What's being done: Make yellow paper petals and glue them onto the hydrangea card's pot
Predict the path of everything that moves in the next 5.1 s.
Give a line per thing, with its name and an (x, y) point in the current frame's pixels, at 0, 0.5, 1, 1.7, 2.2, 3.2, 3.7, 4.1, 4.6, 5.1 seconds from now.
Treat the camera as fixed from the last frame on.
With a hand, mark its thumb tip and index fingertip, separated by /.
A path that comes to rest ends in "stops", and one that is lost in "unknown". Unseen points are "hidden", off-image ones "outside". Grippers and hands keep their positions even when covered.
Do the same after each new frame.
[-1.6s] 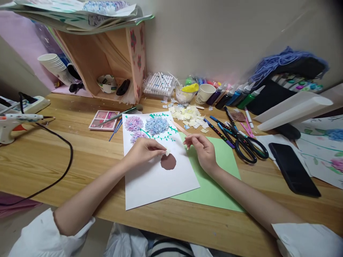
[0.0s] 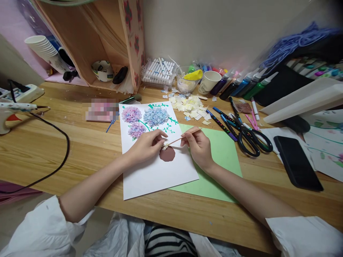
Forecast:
pointed wooden craft tool: (183, 137) (186, 137) (185, 135) (199, 129) (185, 147) (199, 128) (206, 109) (209, 104) (209, 105) (187, 121)
pale yellow paper petal: hidden hidden hidden hidden hidden hidden hidden (198, 114) (196, 116) (175, 134)
left hand: (164, 141)/(168, 138) (165, 151)/(167, 143) (163, 142)/(167, 141) (165, 146)/(166, 141) (162, 142)/(166, 142) (164, 139)/(166, 140) (166, 147)/(167, 140) (165, 137)/(166, 138) (164, 137)/(164, 140) (164, 132)/(165, 142)
right hand: (187, 132)/(183, 137) (189, 133)/(185, 137) (188, 130)/(184, 132) (207, 120)/(202, 125) (182, 148)/(181, 148) (208, 120)/(203, 123) (198, 117)/(196, 115) (201, 115)/(199, 114) (197, 117)/(197, 117) (179, 139)/(177, 141)

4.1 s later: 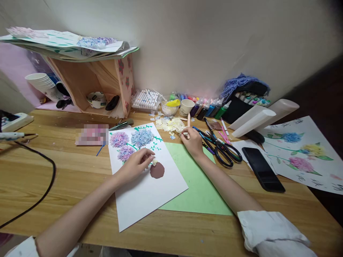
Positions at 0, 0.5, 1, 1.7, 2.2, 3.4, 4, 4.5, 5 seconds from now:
pointed wooden craft tool: (189, 126) (188, 127) (171, 142) (170, 153) (169, 167) (169, 163) (165, 165) (188, 142) (179, 129)
pale yellow paper petal: (181, 133) (179, 136) (162, 153) (152, 169) (153, 167) (153, 165) stops
left hand: (154, 156)/(155, 157) (153, 156)/(154, 159) (152, 152)/(154, 161) (152, 165)/(151, 167) (153, 164)/(153, 165) (152, 161)/(152, 164) (152, 160)/(152, 164) (151, 156)/(151, 164) (149, 151)/(150, 161)
right hand: (183, 134)/(182, 134) (180, 137)/(180, 137) (166, 157)/(164, 159) (177, 152)/(165, 154) (172, 167)/(166, 173) (172, 159)/(168, 169) (166, 161)/(165, 171) (191, 136)/(184, 143) (175, 136)/(173, 135)

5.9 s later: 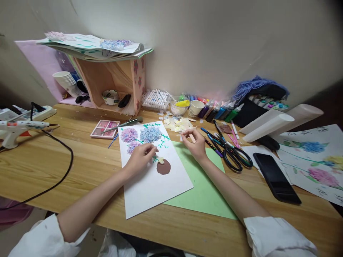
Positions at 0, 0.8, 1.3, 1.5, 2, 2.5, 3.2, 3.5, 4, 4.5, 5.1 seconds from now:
pointed wooden craft tool: (188, 131) (185, 163) (176, 168) (175, 165) (177, 156) (176, 160) (202, 134) (195, 136) (202, 135) (203, 134) (186, 150)
pale yellow paper petal: (181, 138) (157, 165) (159, 162) (160, 160) stops
pale yellow paper petal: hidden hidden hidden hidden hidden hidden hidden hidden (191, 135) (192, 136) (164, 164)
left hand: (157, 147)/(157, 153) (158, 163)/(156, 164) (158, 159)/(156, 162) (158, 158)/(157, 161) (158, 156)/(156, 159) (157, 156)/(156, 159) (157, 154)/(156, 159) (157, 154)/(156, 159) (157, 154)/(156, 159) (158, 152)/(157, 157) (161, 160)/(160, 165)
right hand: (183, 136)/(184, 135) (191, 162)/(179, 164) (174, 170)/(167, 170) (174, 166)/(167, 167) (178, 152)/(173, 158) (174, 159)/(169, 163) (202, 136)/(196, 132) (186, 143)/(184, 142) (191, 137)/(194, 137) (191, 136)/(195, 136) (186, 148)/(178, 145)

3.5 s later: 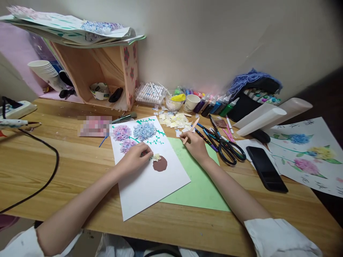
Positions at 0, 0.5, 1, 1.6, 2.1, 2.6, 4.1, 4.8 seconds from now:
pointed wooden craft tool: (191, 131) (198, 130) (200, 130) (183, 147) (175, 177) (173, 171) (166, 149) (165, 151)
pale yellow paper petal: hidden (187, 131) (188, 132) (159, 161) (157, 167) (157, 162) (155, 160) (155, 159)
left hand: (153, 152)/(152, 156) (152, 152)/(152, 157) (153, 150)/(152, 155) (156, 158)/(155, 163) (153, 162)/(152, 166) (153, 160)/(153, 163) (151, 156)/(150, 160) (151, 155)/(150, 161)
right hand: (182, 139)/(180, 138) (187, 133)/(190, 133) (187, 132)/(191, 132) (182, 145)/(174, 142) (180, 178)/(174, 187) (174, 172)/(171, 180) (164, 136)/(169, 155) (163, 139)/(170, 158)

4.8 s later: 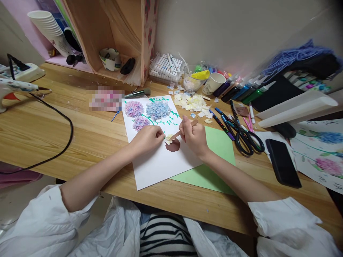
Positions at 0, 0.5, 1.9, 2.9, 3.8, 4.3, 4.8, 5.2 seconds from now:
pointed wooden craft tool: (183, 131) (221, 117) (202, 126) (192, 137) (190, 145) (194, 151) (190, 146) (189, 132)
pale yellow paper petal: hidden hidden (186, 129) (180, 140) (168, 149) (170, 144) (172, 137) (173, 136)
left hand: (165, 135)/(162, 140) (164, 134)/(163, 139) (175, 136)/(172, 139) (180, 139)/(176, 142) (169, 146)/(163, 148) (170, 140)/(164, 143) (169, 130)/(162, 140) (166, 128)/(159, 139)
right hand: (184, 117)/(187, 138) (222, 105)/(208, 118) (191, 128)/(196, 129) (182, 143)/(187, 143) (197, 137)/(185, 151) (200, 145)/(189, 159) (195, 140)/(189, 155) (189, 121)/(189, 141)

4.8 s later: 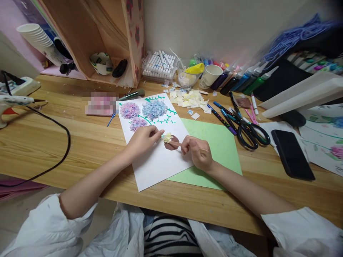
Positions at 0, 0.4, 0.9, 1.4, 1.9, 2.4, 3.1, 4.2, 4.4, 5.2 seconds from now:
pointed wooden craft tool: (186, 146) (184, 132) (213, 120) (186, 144) (181, 129) (196, 124) (203, 100) (188, 146) (187, 143) (187, 142)
pale yellow paper petal: (167, 138) (167, 138) (178, 117) (166, 138) stops
pale yellow paper petal: hidden hidden hidden hidden hidden hidden (192, 103) (166, 147) (166, 145) (167, 141)
left hand: (164, 131)/(158, 142) (161, 129)/(156, 141) (160, 129)/(155, 141) (160, 131)/(155, 141) (167, 140)/(161, 140) (167, 138)/(161, 139) (158, 127)/(157, 134) (164, 144)/(163, 147) (164, 143)/(163, 145) (163, 137)/(160, 141)
right hand: (190, 140)/(186, 155) (182, 121)/(185, 142) (215, 106)/(208, 124) (179, 140)/(184, 154) (172, 120)/(180, 136) (197, 114)/(191, 129) (193, 105)/(195, 105) (192, 140)/(184, 154) (191, 136)/(183, 150) (190, 134)/(183, 151)

